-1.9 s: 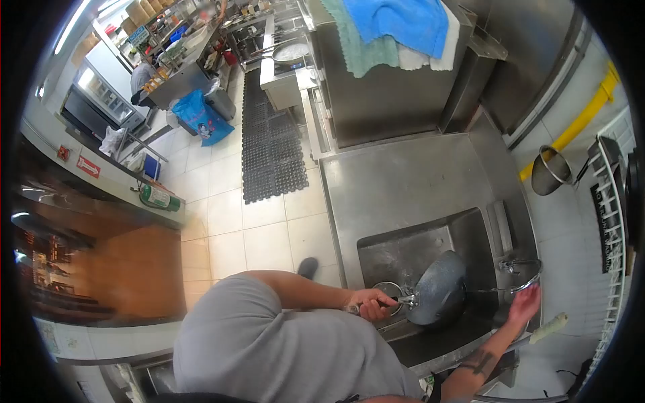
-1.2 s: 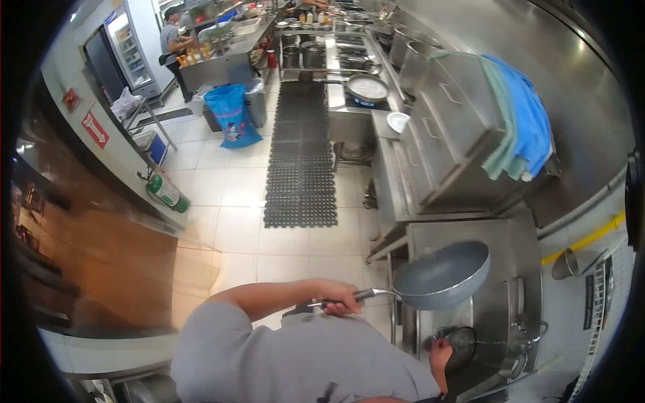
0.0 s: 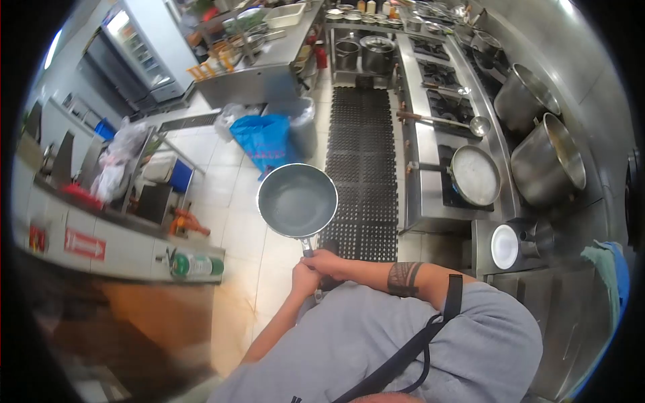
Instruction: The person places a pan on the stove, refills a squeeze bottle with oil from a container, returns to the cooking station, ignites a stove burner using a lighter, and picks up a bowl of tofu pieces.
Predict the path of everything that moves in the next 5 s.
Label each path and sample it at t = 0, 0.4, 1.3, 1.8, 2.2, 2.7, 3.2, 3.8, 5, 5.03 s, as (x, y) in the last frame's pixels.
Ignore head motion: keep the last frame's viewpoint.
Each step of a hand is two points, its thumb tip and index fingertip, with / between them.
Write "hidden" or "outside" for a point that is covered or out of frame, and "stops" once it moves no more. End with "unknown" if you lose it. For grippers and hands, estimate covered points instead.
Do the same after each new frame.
gray frying pan: (297, 200) (372, 74) (442, 60) hidden hidden hidden hidden hidden (258, 14) (258, 14)
translucent squeeze bottle: (361, 6) (361, 6) (361, 6) (361, 6) (360, 7) outside (329, 1) (269, 50) (184, 115) (180, 115)
brown squeeze bottle cap: hidden (361, 1) (361, 1) (361, 1) (359, 3) outside outside (261, 47) (176, 105) (173, 104)
left hand: (325, 267)/(320, 268) (354, 125)/(355, 115) (310, 100)/(309, 104) (324, 40)/(325, 42) (338, 59)/(341, 62) (347, 56)/(348, 58) outside outside (196, 116)/(183, 118) (192, 116)/(181, 118)
right hand: (300, 260)/(302, 265) (364, 114)/(362, 117) (430, 70)/(433, 75) (382, 16)/(388, 14) (357, 7)/(361, 3) outside outside (272, 49)/(257, 51) (181, 109)/(176, 108) (177, 109)/(173, 107)

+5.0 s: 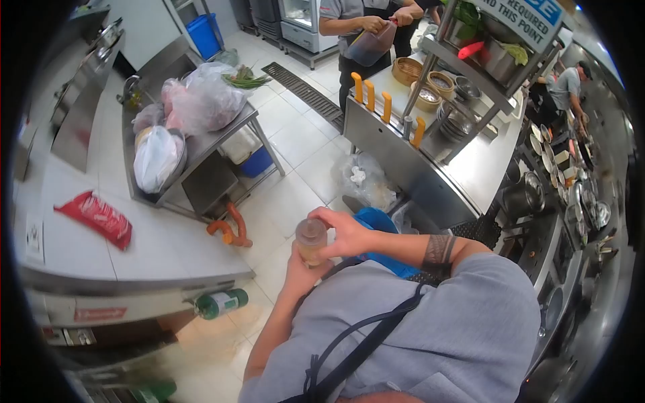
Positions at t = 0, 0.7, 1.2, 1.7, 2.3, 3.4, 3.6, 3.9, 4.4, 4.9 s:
translucent squeeze bottle: (312, 247) (290, 105) (305, 41) (299, 22) outside outside outside outside outside (463, 0)
brown squeeze bottle cap: (311, 231) (288, 85) (306, 26) (302, 19) outside outside outside outside outside outside
left hand: (332, 263)/(310, 234) (294, 128)/(301, 112) (307, 57)/(311, 50) (302, 28)/(301, 25) outside outside outside outside outside outside
right hand: (316, 255)/(308, 221) (278, 97)/(285, 87) (302, 38)/(310, 28) (293, 24)/(299, 19) outside outside outside outside outside/(451, 1) (461, 1)/(462, 1)

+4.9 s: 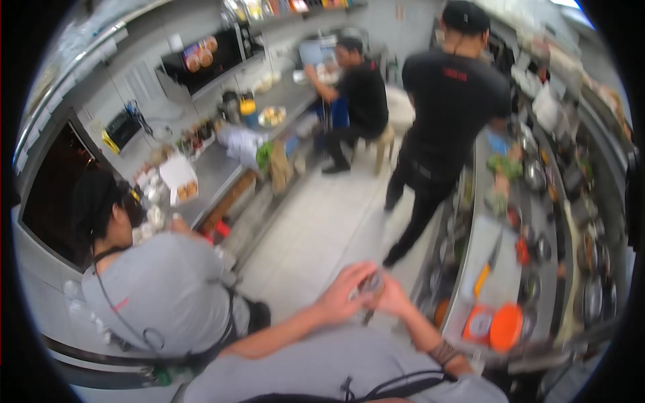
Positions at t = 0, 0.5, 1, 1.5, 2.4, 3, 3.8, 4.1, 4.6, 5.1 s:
translucent squeeze bottle: (370, 289) (402, 186) (419, 140) (462, 121) (496, 145) stops
brown squeeze bottle cap: (370, 282) (401, 165) (423, 122) (425, 104) (483, 131) (489, 139) stops
left hand: (368, 299)/(372, 266) (402, 178)/(410, 154) (428, 131)/(427, 116) (431, 109)/(428, 101) (481, 134)/(487, 129) (475, 130)/(479, 122) (396, 104)/(394, 105) (395, 76)/(394, 76) (389, 57)/(387, 60) (379, 52)/(378, 57)
right hand: (359, 301)/(366, 278) (392, 189)/(399, 173) (418, 140)/(421, 134) (454, 117)/(462, 116) (491, 138)/(500, 140) (481, 137)/(482, 139) (419, 90)/(419, 91) (411, 90)/(412, 92) (394, 90)/(396, 93) (369, 69)/(369, 72)

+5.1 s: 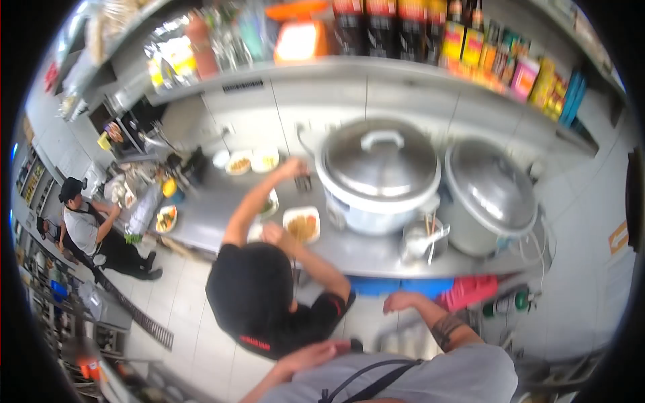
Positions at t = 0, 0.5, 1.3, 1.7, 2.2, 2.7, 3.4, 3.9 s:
left hand: (337, 350)/(348, 343) (340, 383)/(357, 366) (370, 275)/(374, 256) (379, 256)/(382, 249) (390, 264)/(392, 256) (395, 279)/(399, 259) unknown
right hand: (386, 311)/(385, 313) (404, 230)/(399, 215) unknown

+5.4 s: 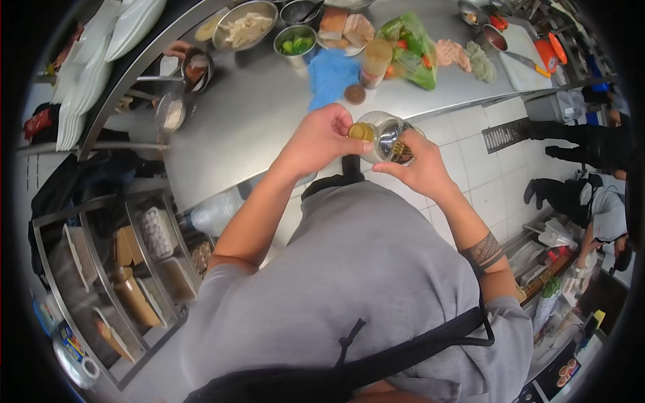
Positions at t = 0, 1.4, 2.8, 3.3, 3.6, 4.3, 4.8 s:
large dark sauce jug with red and gold label: (388, 139) (433, 74) (436, 61) (438, 60) (441, 61) (446, 60) (449, 55)
left hand: (364, 147)/(347, 133) (323, 106)/(325, 96) (321, 103)/(316, 103) stops
right hand: (376, 170)/(393, 146) (410, 52)/(430, 58) (403, 43)/(427, 49) (406, 43)/(430, 48) (408, 43)/(432, 48) (409, 44)/(434, 50) (411, 39)/(436, 44)

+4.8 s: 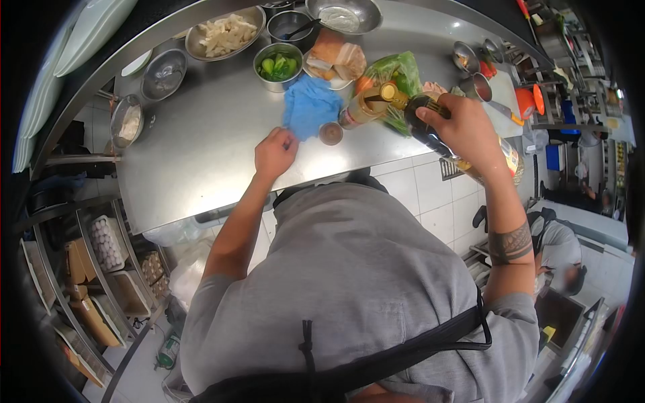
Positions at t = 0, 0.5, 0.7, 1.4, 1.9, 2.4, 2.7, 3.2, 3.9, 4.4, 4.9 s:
large dark sauce jug with red and gold label: (457, 138) (458, 135) (458, 135) (458, 132) (456, 132) (463, 136) (466, 135) (468, 132) (473, 121) (476, 118) (418, 144)
right hand: (422, 112)/(445, 119) (416, 110)/(438, 115) (414, 110)/(435, 114) (413, 113)/(432, 116) (411, 114)/(428, 114) (413, 111)/(434, 114) (410, 114)/(424, 111) (410, 113)/(424, 109) (400, 114)/(417, 109) (405, 109)/(421, 104) (412, 123)/(422, 127)

